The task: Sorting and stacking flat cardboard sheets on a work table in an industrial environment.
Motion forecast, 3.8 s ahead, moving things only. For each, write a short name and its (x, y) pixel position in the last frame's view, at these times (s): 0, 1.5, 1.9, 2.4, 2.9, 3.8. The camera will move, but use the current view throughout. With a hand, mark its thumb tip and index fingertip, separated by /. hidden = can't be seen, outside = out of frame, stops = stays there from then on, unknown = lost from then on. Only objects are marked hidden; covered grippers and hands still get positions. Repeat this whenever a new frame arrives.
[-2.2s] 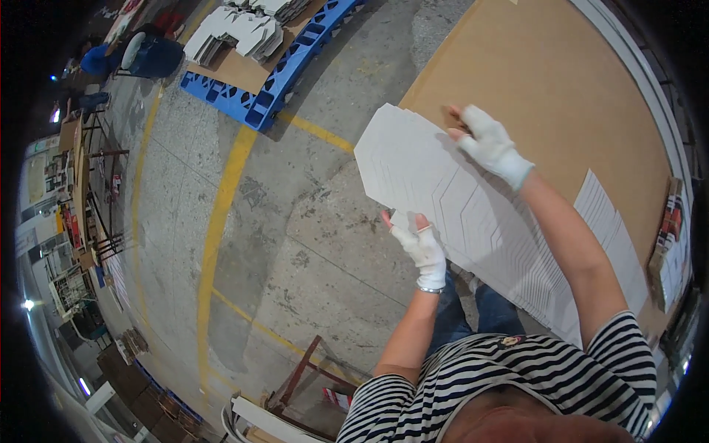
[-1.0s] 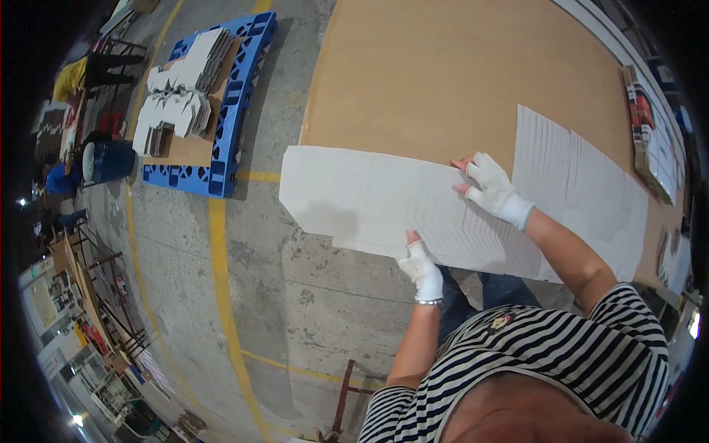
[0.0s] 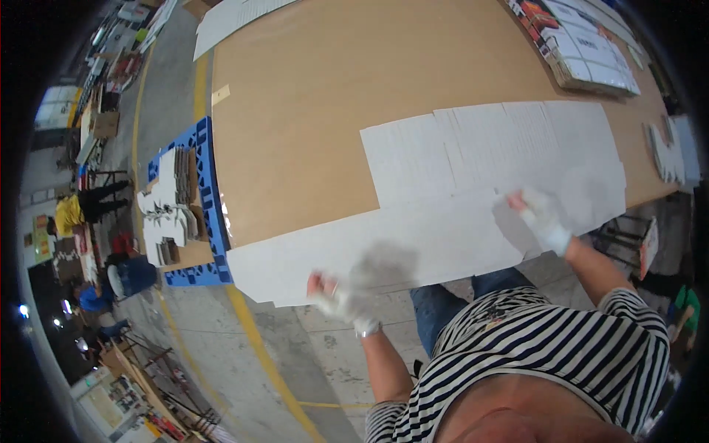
fanned stack of white die-cut cardboard sheets: (415, 244) (452, 232) (487, 222) (502, 206) (506, 214) (425, 234)
left hand: (332, 278)/(316, 273) (519, 113)/(507, 97) (536, 100)/(520, 86) (540, 89)/(527, 75) (548, 104)/(537, 89) (495, 110)/(478, 90)
right hand: (516, 206)/(515, 204) (530, 247)/(528, 239) (552, 239)/(551, 237) (575, 226)/(572, 230) (569, 236)/(570, 238) (491, 256)/(489, 242)

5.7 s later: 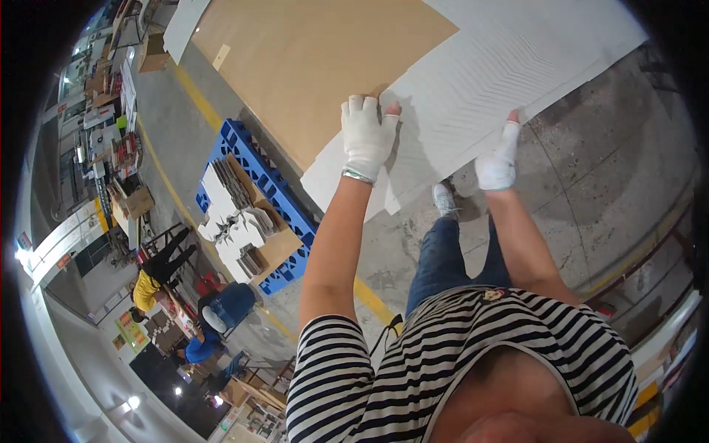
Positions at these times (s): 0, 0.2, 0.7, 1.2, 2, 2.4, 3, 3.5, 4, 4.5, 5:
fanned stack of white die-cut cardboard sheets: (471, 94) (459, 104) (484, 87) (475, 84) (470, 96) (468, 103) (461, 108) (444, 114) (442, 111) (441, 116) (452, 111)
left hand: (395, 112)/(375, 101) (373, 131)/(352, 125) (362, 144)/(341, 138) (397, 167)/(377, 145) (474, 147)/(483, 148) (477, 133)/(489, 135) (476, 139)/(486, 137) (443, 158)/(456, 157) (403, 168)/(410, 168) (412, 164)/(416, 164) (412, 147)/(420, 152)
right hand: (514, 118)/(495, 107) (495, 144)/(481, 133) (453, 169)/(446, 167) (529, 222)/(533, 205) (484, 56)/(465, 36) (479, 67)/(461, 43) (479, 72)/(457, 48) (471, 65)/(446, 43) (471, 56)/(446, 36) (387, 101)/(380, 93) (414, 60)/(424, 63)

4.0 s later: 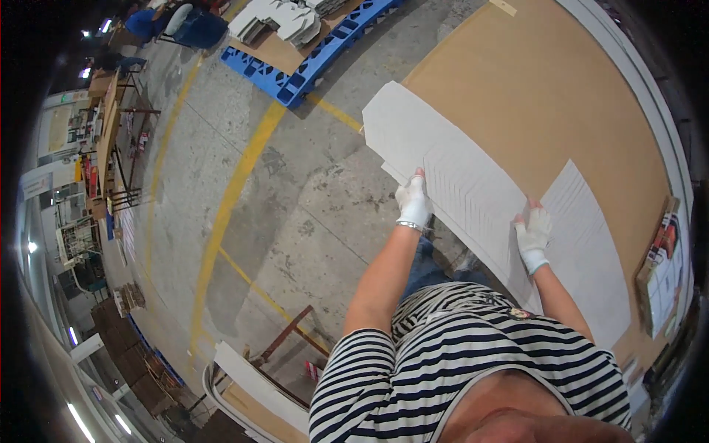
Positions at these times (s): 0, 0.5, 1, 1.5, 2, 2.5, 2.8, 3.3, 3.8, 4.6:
fanned stack of white die-cut cardboard sheets: (471, 194) (467, 193) (473, 202) (472, 207) (464, 202) (467, 201) (466, 210) (479, 205) (479, 208) (492, 221)
left hand: (420, 168)/(416, 172) (423, 174)/(421, 176) (435, 171)/(430, 177) (404, 178)/(407, 176) (394, 167)/(394, 166) (399, 168)/(401, 167) (394, 174)/(396, 186) (418, 176)/(411, 174) (421, 178)/(411, 175) (429, 191)/(424, 189)
right hand: (518, 215)/(531, 196) (476, 151)/(481, 144) (514, 176)/(510, 181) (498, 189)/(490, 179) (513, 229)/(506, 214) (504, 228)/(507, 210) (509, 233)/(512, 219) (528, 233)/(524, 221) stops

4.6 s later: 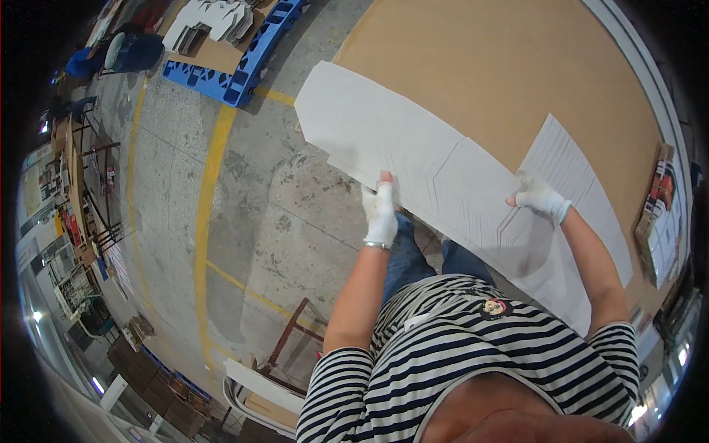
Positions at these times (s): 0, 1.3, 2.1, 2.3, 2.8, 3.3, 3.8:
fanned stack of white die-cut cardboard sheets: (465, 194) (475, 200) (468, 199) (473, 199) (466, 195) (467, 190) (488, 207)
left hand: (388, 173)/(383, 170) (432, 201)/(436, 207) (424, 197)/(436, 206) (429, 200)/(435, 204) (426, 199)/(434, 206) (427, 199)/(424, 196) (456, 209)/(450, 208)
right hand: (509, 200)/(506, 187) (501, 172)/(503, 169) (500, 173)/(500, 166) (502, 174)/(504, 170) (496, 168)/(500, 169) (488, 160)/(491, 157) (510, 179)/(511, 168)

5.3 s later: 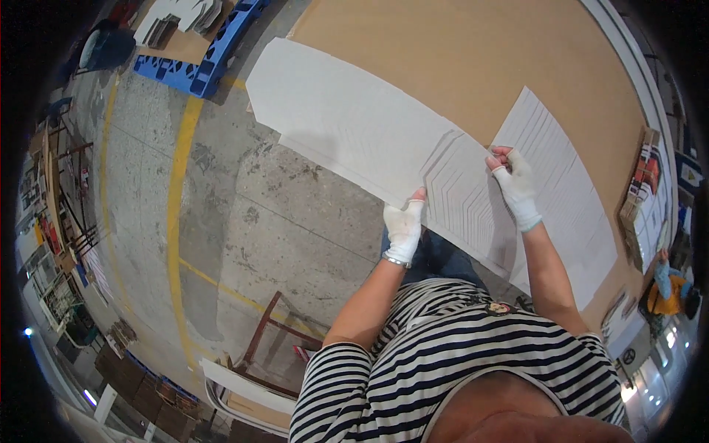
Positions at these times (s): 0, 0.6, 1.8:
fanned stack of white die-cut cardboard sheets: (463, 197) (476, 207) (510, 239)
left hand: (424, 192)/(410, 184) (411, 198)/(384, 172) (500, 266)/(501, 253)

